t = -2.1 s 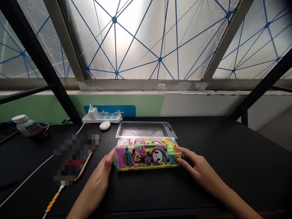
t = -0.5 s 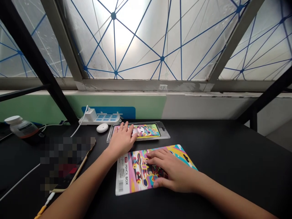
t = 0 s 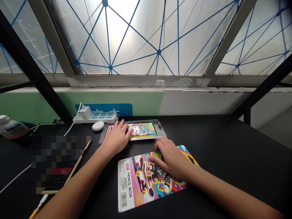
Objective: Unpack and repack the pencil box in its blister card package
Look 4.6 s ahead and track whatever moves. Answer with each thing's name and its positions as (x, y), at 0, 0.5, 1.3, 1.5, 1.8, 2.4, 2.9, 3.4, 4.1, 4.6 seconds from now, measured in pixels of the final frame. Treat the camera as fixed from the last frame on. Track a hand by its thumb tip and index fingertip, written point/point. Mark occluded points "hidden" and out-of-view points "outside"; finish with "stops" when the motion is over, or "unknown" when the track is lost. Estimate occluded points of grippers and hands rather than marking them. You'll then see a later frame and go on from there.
colorful cartoon pencil box: (131, 130) (130, 136) (133, 139) (132, 139) (133, 138) (139, 142) (147, 142) hidden hidden (144, 143)
clear plastic blister tray: (133, 131) (133, 137) (135, 141) (135, 141) (135, 140) (141, 143) (148, 145) hidden hidden (144, 142)
printed cardboard backing card: (157, 176) (182, 146) (194, 145) (196, 144) (199, 143) (183, 148) (183, 148) (144, 146) (145, 135) (138, 139)
left hand: (132, 130)/(129, 128) (134, 133)/(132, 132) (139, 139)/(141, 130) (139, 139)/(141, 130) (139, 138)/(141, 130) (147, 139)/(147, 131) (119, 116)/(126, 120) (117, 114)/(128, 120) (135, 129)/(129, 127) (149, 151)/(142, 143)
right hand: (151, 156)/(156, 153) (173, 133)/(179, 139) (174, 131)/(177, 135) (176, 129)/(178, 132) (178, 128)/(181, 131) (167, 131)/(170, 136) (172, 139)/(171, 132) (131, 138)/(134, 132) (161, 134)/(168, 128) (163, 147)/(159, 144)

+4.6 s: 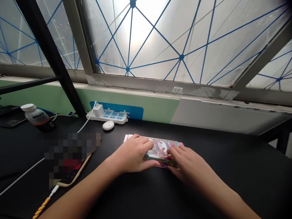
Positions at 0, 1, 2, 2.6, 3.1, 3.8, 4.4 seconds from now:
colorful cartoon pencil box: (151, 151) (156, 148) hidden hidden (147, 158) (143, 147) (146, 138)
clear plastic blister tray: (153, 153) (159, 151) hidden hidden (150, 158) (147, 147) (150, 139)
printed cardboard backing card: (153, 159) (159, 154) (155, 155) (160, 160) (198, 161) (215, 161) (175, 185)
left hand: (158, 165)/(150, 153) (154, 160)/(159, 135) (126, 173)/(127, 152) (120, 164)/(119, 154) (116, 157)/(116, 155) (151, 153)/(151, 140) (149, 137)/(151, 134)
right hand: (172, 161)/(169, 157) (170, 160)/(173, 139) (161, 184)/(158, 157) (142, 207)/(141, 163) (189, 184)/(185, 162) (211, 170)/(192, 152) (160, 204)/(146, 186)

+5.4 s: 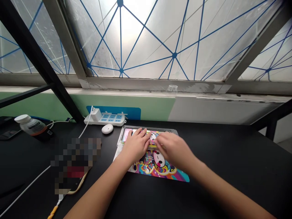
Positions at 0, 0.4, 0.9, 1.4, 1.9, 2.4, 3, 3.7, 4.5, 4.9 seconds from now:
colorful cartoon pencil box: (148, 137) (149, 138) (150, 138) (149, 175) (151, 177) (153, 176) (153, 169) (154, 170) (151, 166) (150, 167)
left hand: (149, 140)/(152, 134) (150, 139)/(152, 133) (139, 139)/(140, 128) (127, 180)/(129, 161) (128, 183)/(121, 152) (129, 180)/(121, 157) (128, 174)/(126, 163) (126, 175)/(120, 151) (128, 172)/(124, 153) (113, 170)/(119, 155)
right hand: (155, 144)/(156, 147) (161, 142)/(161, 134) (162, 141)/(164, 137) (181, 189)/(171, 181) (179, 182)/(175, 165) (196, 176)/(180, 161) (178, 163)/(181, 167) (149, 158)/(150, 158) (148, 157)/(149, 153) outside/(163, 187)

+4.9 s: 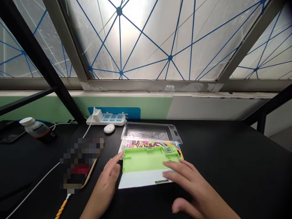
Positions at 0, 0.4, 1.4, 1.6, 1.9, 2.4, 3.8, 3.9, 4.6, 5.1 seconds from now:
colorful cartoon pencil box: (151, 161) (153, 161) (153, 125) (150, 130) (150, 134) (146, 132) (137, 144) (137, 145) (137, 145) (143, 146)
clear plastic blister tray: (151, 133) (151, 133) (151, 133) (151, 133) (151, 133) (148, 133) (139, 145) (140, 147) (140, 147) (145, 147)
printed cardboard backing card: (151, 150) (151, 150) (151, 150) (151, 150) (151, 150) (152, 155) (195, 153) (196, 156) (203, 152) (195, 154)
left hand: (117, 164)/(122, 152) (123, 166)/(123, 152) (140, 131)/(133, 117) (139, 136)/(133, 125) (142, 137)/(135, 127) (144, 138)/(142, 130) (145, 142)/(144, 137) (147, 144)/(145, 140) (148, 144)/(145, 139) (155, 145)/(152, 140)
right hand: (170, 205)/(164, 177) (186, 176)/(180, 163) (169, 132)/(171, 116) (166, 138)/(165, 123) (165, 138)/(164, 128) (146, 185)/(138, 155) (172, 137)/(175, 141) (170, 139)/(173, 143) (175, 137)/(180, 141) (169, 136)/(172, 140)

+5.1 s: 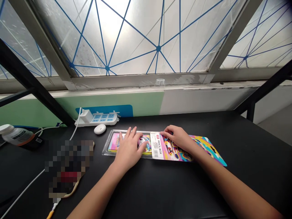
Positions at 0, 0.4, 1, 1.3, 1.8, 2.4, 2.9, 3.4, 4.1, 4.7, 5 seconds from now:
colorful cartoon pencil box: (135, 144) (145, 148) (145, 148) (145, 150) (146, 153) (147, 156) (147, 157) (148, 162) hidden hidden (142, 161)
clear plastic blister tray: (137, 145) (146, 150) (144, 150) (145, 153) (147, 156) (149, 160) (149, 159) (149, 160) hidden hidden (144, 162)
printed cardboard backing card: (187, 148) (185, 150) (162, 148) (150, 147) (159, 150) (150, 167) (150, 163) (148, 156) (144, 164) (151, 161) (181, 157)
left hand: (146, 142)/(144, 137) (128, 127)/(132, 130) (104, 123)/(120, 123) (121, 126)/(127, 126) (138, 137)/(135, 133) (122, 177)/(122, 178) (119, 167)/(119, 155) (108, 170)/(107, 173) (106, 169)/(106, 167) (112, 169)/(114, 165) (111, 168)/(113, 167)
right hand: (161, 132)/(164, 136) (164, 139)/(166, 138) (145, 142)/(146, 133) (132, 140)/(134, 130) (178, 140)/(182, 134) (183, 177)/(179, 169) (174, 164)/(171, 153) (178, 164)/(201, 147) (185, 180)/(180, 164) (135, 186)/(128, 164) (166, 176)/(159, 158)

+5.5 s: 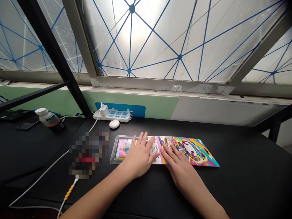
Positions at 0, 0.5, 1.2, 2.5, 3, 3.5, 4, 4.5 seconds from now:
colorful cartoon pencil box: (142, 150) (141, 139) (149, 138) (151, 139) (153, 170) (157, 174) (158, 172) (156, 167)
clear plastic blister tray: (145, 150) (143, 140) (151, 139) stops
printed cardboard backing card: (183, 151) (222, 166) (159, 168) (154, 161) stops
left hand: (158, 152)/(155, 138) (154, 141)/(152, 132) (157, 140)/(156, 131) (138, 140)/(139, 131) (131, 177)/(132, 156) (132, 181)/(127, 149) (135, 182)/(130, 154) (132, 170)/(129, 154)
right hand: (171, 163)/(161, 149) (208, 172)/(194, 155) (134, 177)/(135, 170) (167, 142)/(165, 137) (179, 183)/(172, 173) (179, 166)/(176, 161) (184, 188)/(181, 164) (177, 160)/(179, 155)

